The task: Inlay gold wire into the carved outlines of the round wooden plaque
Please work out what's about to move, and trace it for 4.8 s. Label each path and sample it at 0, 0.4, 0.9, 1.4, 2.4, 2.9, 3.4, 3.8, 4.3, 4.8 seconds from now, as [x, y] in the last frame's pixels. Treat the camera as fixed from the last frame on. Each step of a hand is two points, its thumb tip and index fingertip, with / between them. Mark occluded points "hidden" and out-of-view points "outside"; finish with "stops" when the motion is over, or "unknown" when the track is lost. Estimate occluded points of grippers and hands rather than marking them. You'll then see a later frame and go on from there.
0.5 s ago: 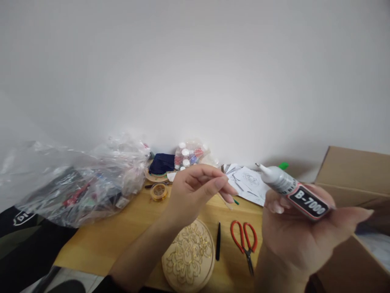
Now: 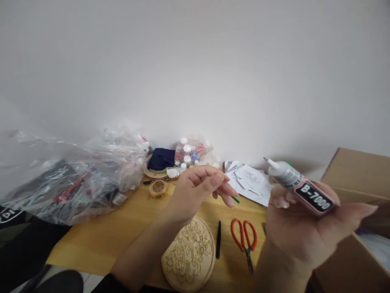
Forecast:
B-7000 glue tube: [302, 188] [293, 182] [289, 179] [281, 173] [283, 175] [281, 174] stops
thin gold wire strand: [228, 198] [222, 195] [235, 193] [238, 195] [240, 196] stops
left hand: [223, 173]/[227, 184] [223, 178]/[222, 180] [222, 180]/[223, 186] [224, 181]/[221, 185] [224, 175]/[222, 185] [226, 182]/[223, 188] [227, 185]/[236, 198] [233, 195]/[231, 196] [233, 192]/[235, 199] [232, 195]/[231, 196]
right hand: [385, 206]/[308, 189] [363, 191]/[299, 183] [338, 182]/[299, 187] [295, 169]/[287, 189] [300, 168]/[290, 189] [296, 170]/[287, 189] [292, 167]/[288, 189] [291, 167]/[286, 189] stops

